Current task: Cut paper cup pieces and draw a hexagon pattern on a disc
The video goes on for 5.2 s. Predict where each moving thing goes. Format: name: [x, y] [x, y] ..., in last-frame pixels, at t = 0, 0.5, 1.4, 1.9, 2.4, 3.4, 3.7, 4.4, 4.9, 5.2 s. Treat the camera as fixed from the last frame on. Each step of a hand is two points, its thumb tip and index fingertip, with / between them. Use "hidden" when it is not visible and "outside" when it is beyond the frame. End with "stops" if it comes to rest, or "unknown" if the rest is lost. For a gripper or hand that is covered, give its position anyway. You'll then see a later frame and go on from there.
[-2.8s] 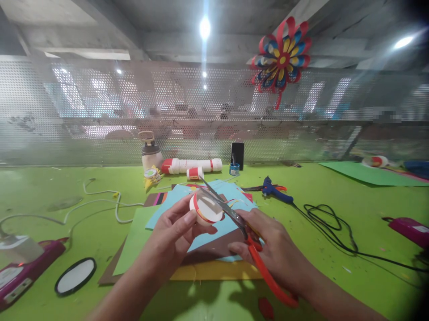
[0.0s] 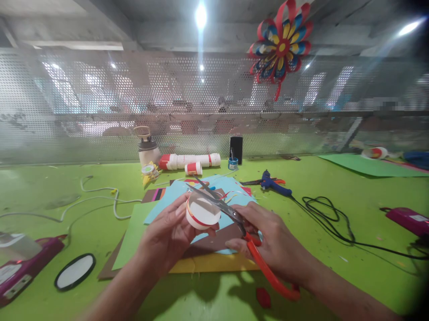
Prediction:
white paper cup base with red rim: [203, 211] [206, 215] [203, 207] [206, 202] [204, 204] [204, 209] [208, 212] [205, 214] [204, 207] [208, 200]
left hand: [190, 204]/[204, 197] [191, 207]/[207, 205] [191, 198]/[203, 194] [201, 203]/[207, 192] [197, 202]/[207, 194] [196, 203]/[212, 204] [198, 204]/[215, 211] [194, 202]/[213, 212] [197, 199]/[208, 194] [200, 206]/[203, 190]
right hand: [230, 242]/[228, 216] [231, 241]/[228, 213] [229, 235]/[228, 214] [228, 232]/[229, 208] [229, 235]/[230, 214] [229, 235]/[227, 209] [229, 238]/[228, 208] [228, 239]/[227, 212] [229, 231]/[229, 211] [230, 229]/[229, 211]

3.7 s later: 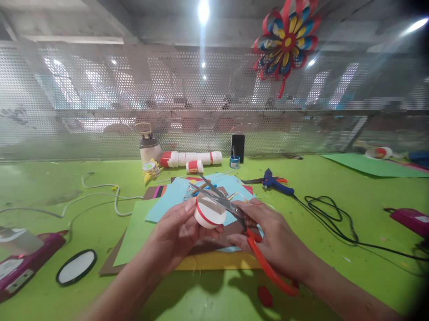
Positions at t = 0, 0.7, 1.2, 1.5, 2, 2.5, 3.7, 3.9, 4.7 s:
white paper cup base with red rim: [210, 210] [208, 212] [207, 204] [210, 198] [208, 199] [208, 203] [210, 214] stops
left hand: [200, 202]/[218, 209] [197, 200]/[216, 210] [199, 197]/[210, 192] [203, 204]/[205, 188] [201, 202]/[209, 189] [201, 203]/[211, 191] [200, 206]/[218, 204] [199, 206]/[216, 208] [197, 208]/[216, 211]
right hand: [232, 236]/[230, 206] [230, 238]/[229, 211] [231, 230]/[231, 210] [232, 227]/[231, 209] [230, 229]/[232, 208] [232, 232]/[231, 213] [232, 237]/[230, 207] [233, 238]/[230, 209] [234, 239]/[232, 215]

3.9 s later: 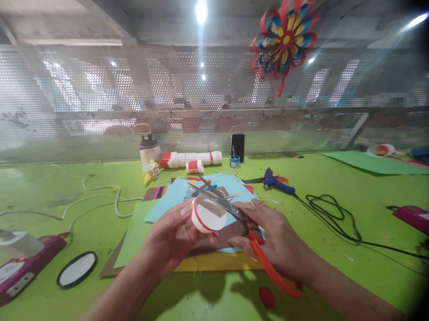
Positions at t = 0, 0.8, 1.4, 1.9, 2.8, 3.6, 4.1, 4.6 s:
white paper cup base with red rim: [209, 215] [209, 217] [205, 215] [204, 213] [208, 200] [224, 213] [232, 220] [224, 217]
scissors with red and yellow handles: [250, 228] [249, 228] [250, 230] [251, 229] hidden [260, 214] [261, 229] [261, 227]
left hand: [198, 206]/[215, 208] [196, 209]/[215, 212] [191, 206]/[213, 210] [193, 204]/[212, 209] [214, 210]/[205, 190] [222, 229]/[220, 198] [224, 238]/[233, 213] [229, 233]/[224, 206]

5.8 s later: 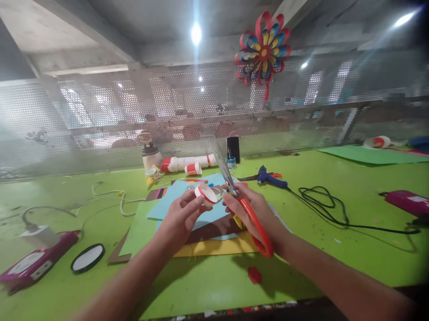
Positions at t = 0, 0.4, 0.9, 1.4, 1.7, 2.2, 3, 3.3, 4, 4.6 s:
white paper cup base with red rim: [206, 194] [199, 193] [188, 188] [189, 190] [208, 223] [210, 226] stops
scissors with red and yellow handles: [238, 198] [237, 194] [229, 206] [242, 192] [248, 197] [259, 193] [263, 189] [259, 187] [247, 187] [249, 188]
left hand: [204, 196]/[209, 190] [193, 189]/[200, 182] [181, 183]/[192, 180] [191, 188]/[199, 184] [213, 229]/[215, 198] [215, 238]/[213, 219] [214, 234]/[217, 224] [214, 234]/[217, 225] [214, 235]/[217, 226] [214, 234]/[219, 220]
right hand: [221, 198]/[220, 191] [221, 198]/[222, 192] [218, 212]/[220, 206] [231, 199]/[235, 188] [242, 191]/[245, 184] [257, 193]/[259, 188] [263, 189]/[264, 184] [257, 186]/[258, 181] [245, 183]/[247, 179] [264, 171]/[266, 169]

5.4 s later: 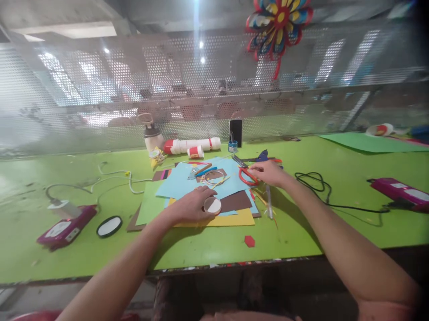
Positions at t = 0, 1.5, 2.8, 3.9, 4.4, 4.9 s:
small red paper hexagon: [249, 242] hidden [216, 211] stops
left hand: [215, 215]/[218, 198] [214, 211]/[214, 193] [218, 217]/[218, 189] [217, 217]/[219, 191] [217, 217]/[216, 206] [216, 217]/[214, 213]
right hand: [249, 171]/[251, 171] [246, 230]/[248, 236] [219, 208]/[224, 208] [219, 204]/[223, 207] [223, 208]/[226, 213] [223, 211]/[224, 219]

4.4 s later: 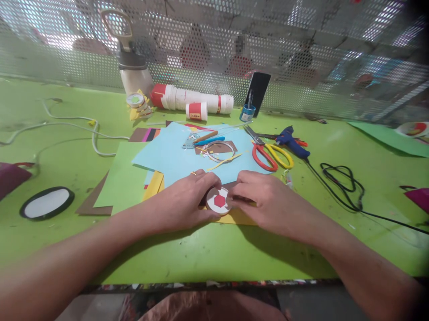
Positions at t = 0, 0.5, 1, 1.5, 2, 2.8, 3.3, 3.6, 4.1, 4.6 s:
left hand: [220, 211]/[220, 194] [219, 211]/[217, 203] [221, 211]/[218, 202] [221, 209]/[219, 194] [218, 212]/[220, 194] [219, 211]/[224, 189] [221, 211]/[226, 186] stops
right hand: [232, 199]/[233, 206] [231, 204]/[229, 212] [230, 203]/[230, 212] [226, 199]/[228, 205] stops

